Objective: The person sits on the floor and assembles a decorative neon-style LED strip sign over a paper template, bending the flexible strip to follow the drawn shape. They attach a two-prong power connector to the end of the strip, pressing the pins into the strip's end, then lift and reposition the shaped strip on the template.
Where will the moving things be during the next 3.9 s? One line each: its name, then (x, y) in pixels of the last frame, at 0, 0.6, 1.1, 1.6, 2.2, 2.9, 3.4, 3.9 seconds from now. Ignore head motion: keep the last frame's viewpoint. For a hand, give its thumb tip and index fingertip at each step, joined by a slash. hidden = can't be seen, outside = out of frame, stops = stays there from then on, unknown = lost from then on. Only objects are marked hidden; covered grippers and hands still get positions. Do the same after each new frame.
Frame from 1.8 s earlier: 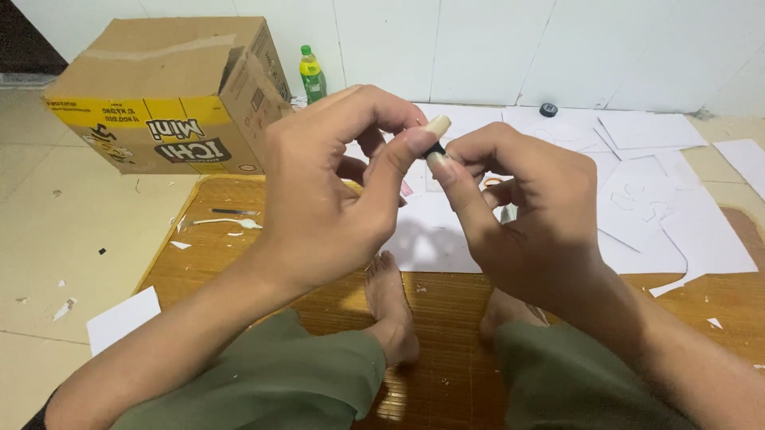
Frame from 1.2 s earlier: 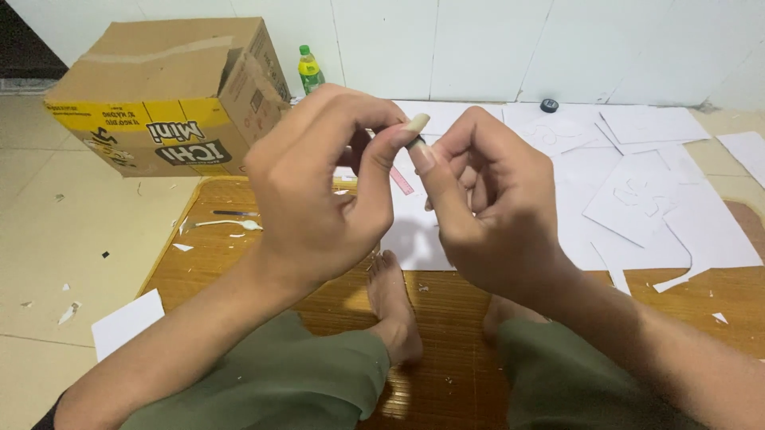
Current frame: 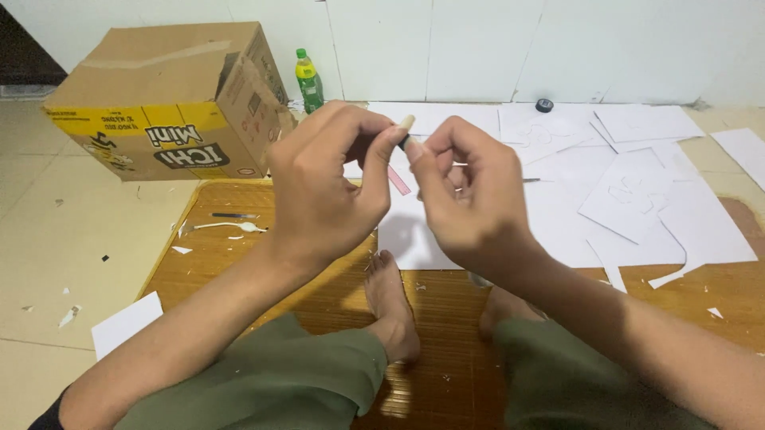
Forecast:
LED strip with black connector: (405, 142) (409, 148) (409, 143) (422, 135) (434, 158) (444, 187) (427, 177) (560, 162)
small two-prong metal pin connector: hidden hidden hidden hidden (426, 133) hidden hidden (388, 145)
left hand: (391, 134)/(394, 137) (404, 136)/(406, 152) (397, 136)/(401, 140) (407, 141)/(410, 138) (405, 152)/(425, 142) (415, 156)/(408, 191) (396, 160)/(376, 204) (352, 132)/(366, 186)
right hand: (414, 159)/(422, 177) (421, 173)/(429, 184) (417, 163)/(429, 180) (428, 159)/(432, 171) (453, 183)/(422, 184) (456, 191)/(434, 230) (448, 193)/(442, 234) (559, 172)/(535, 219)

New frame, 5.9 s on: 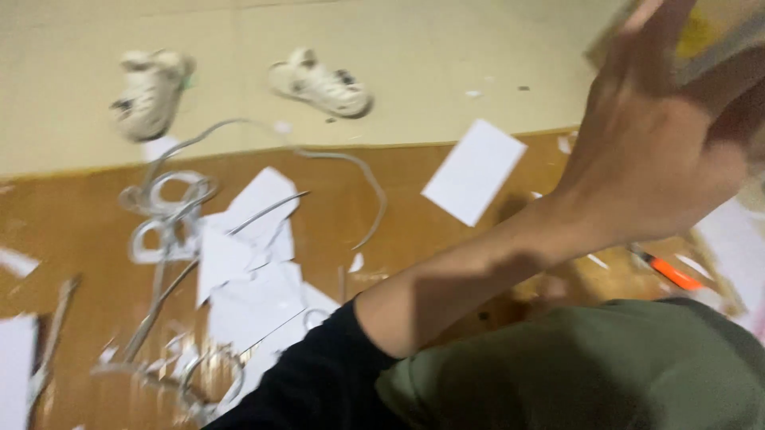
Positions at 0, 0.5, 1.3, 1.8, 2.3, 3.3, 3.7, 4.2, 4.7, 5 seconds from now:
white cut-out letter template: (171, 221) (171, 221) (171, 221) (171, 221) (171, 221) (170, 188) (346, 89) (753, 247) outside (723, 384)
letter-shaped LED strip: (171, 219) (171, 219) (171, 219) (171, 219) (171, 219) (176, 185) (355, 92) (759, 261) outside (730, 394)
loose looped LED strip: (161, 239) (161, 239) (168, 221) (176, 232) (121, 249) (119, 246) (119, 246) hidden hidden hidden

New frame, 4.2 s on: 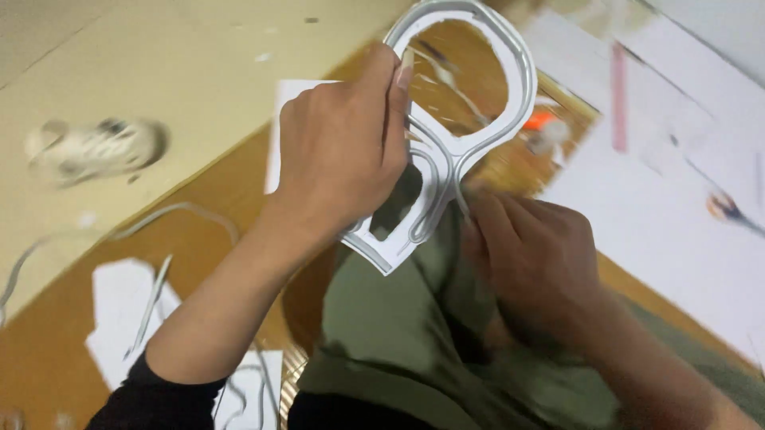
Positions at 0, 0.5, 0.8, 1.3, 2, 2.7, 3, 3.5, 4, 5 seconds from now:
white cut-out letter template: (440, 143) (610, 205) (594, 195) (680, 208) (695, 220) (674, 212) (669, 204) (622, 191) (652, 149) (664, 146)
letter-shaped LED strip: (452, 155) (617, 214) (601, 200) (691, 215) (706, 231) (688, 219) (682, 211) (629, 201) (663, 159) (679, 157)
left hand: (393, 79)/(387, 89) (616, 163)/(590, 172) (589, 165)/(583, 180) (598, 156)/(595, 166) (577, 221)/(617, 172) (574, 213)/(572, 215) (595, 219)/(583, 220) (612, 203)/(600, 199) (632, 166)/(635, 163) (651, 152)/(642, 146)
right hand: (473, 218)/(479, 219) (644, 240)/(638, 274) (610, 229)/(601, 249) (699, 232)/(681, 235) (744, 245)/(720, 245) (704, 233)/(679, 238) (688, 229)/(667, 233) (615, 228)/(605, 238) (579, 253)/(599, 229) (548, 272)/(574, 241)

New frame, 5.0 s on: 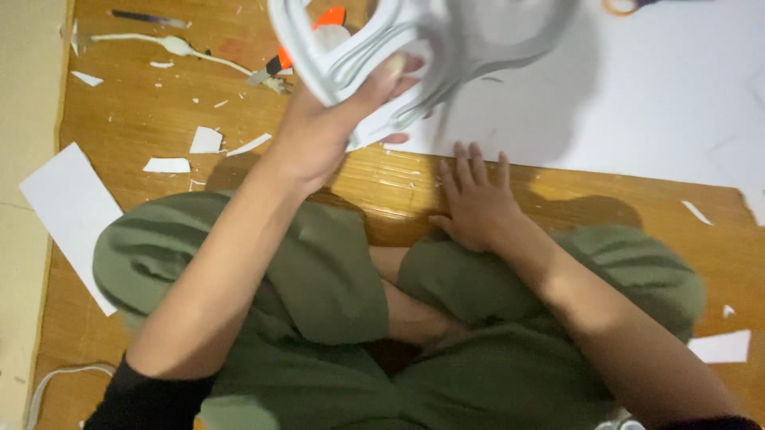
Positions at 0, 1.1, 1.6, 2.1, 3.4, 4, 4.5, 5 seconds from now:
white cut-out letter template: (412, 48) (195, 213) (258, 177) (330, 208) (347, 211) (357, 215) (367, 224) (335, 166)
letter-shaped LED strip: (442, 54) (244, 207) (304, 187) (339, 218) (354, 218) (366, 225) (379, 232) (352, 183)
left hand: (387, 83)/(399, 50) (164, 243)/(211, 189) (216, 234)/(229, 182) (287, 250)/(309, 223) (310, 244)/(338, 212) (324, 246)/(347, 219) (332, 250)/(348, 217) (295, 188)/(319, 183)
right hand: (435, 217)/(448, 160) (570, 195)/(591, 155) (396, 196)/(464, 168) (366, 208)/(386, 162) (386, 145)/(398, 101) (391, 149)/(371, 121) (375, 114)/(371, 109) (442, 133)/(432, 122)

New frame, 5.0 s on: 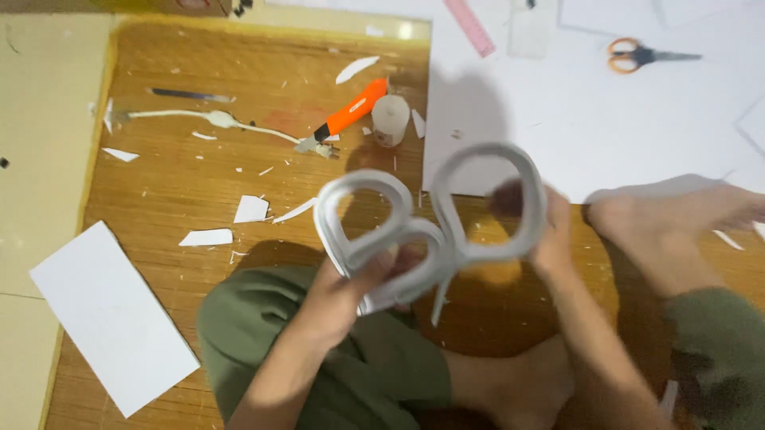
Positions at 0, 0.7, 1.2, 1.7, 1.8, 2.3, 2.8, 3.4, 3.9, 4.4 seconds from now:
white cut-out letter template: (430, 233) (551, 217) (445, 234) (426, 208) (428, 208) (464, 241) (507, 286) (563, 359) (537, 411) (478, 341)
letter-shaped LED strip: (449, 248) (605, 246) (500, 233) (437, 161) (457, 202) (507, 210) (573, 232) (653, 359) (637, 401) (649, 360)
left hand: (393, 258)/(408, 250) (529, 314)/(509, 274) (420, 307)/(383, 295) (396, 276)/(358, 275) (397, 277)/(357, 280) (437, 295)/(424, 298) (457, 350)/(459, 302) outside (581, 240)/(500, 312) (311, 150)/(337, 232)
right hand: (508, 193)/(497, 184) (624, 299)/(646, 335) unknown

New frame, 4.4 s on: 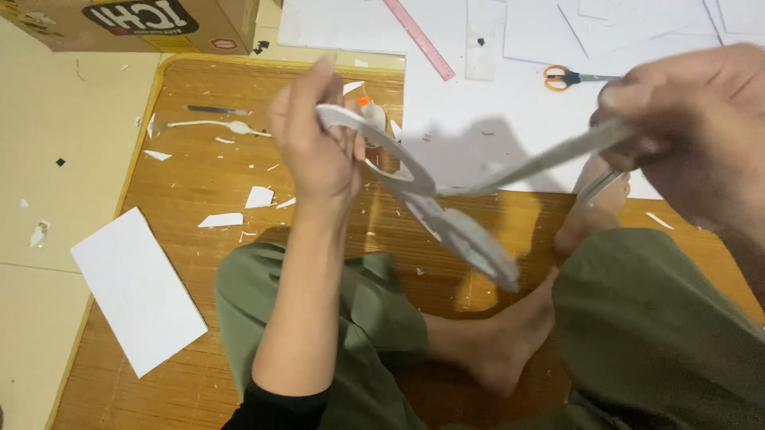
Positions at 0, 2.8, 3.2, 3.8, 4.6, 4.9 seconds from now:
white cut-out letter template: (418, 197) (257, 127) (249, 116) (336, 64) (405, 73) (399, 93)
letter-shaped LED strip: (502, 179) (343, 125) (348, 135) (419, 105) (411, 151) (461, 82)
left hand: (324, 71)/(336, 121) (209, 142)/(208, 124) (237, 141)/(230, 123) (210, 70)/(232, 50) (386, 113)/(420, 102) (382, 125)/(397, 122)

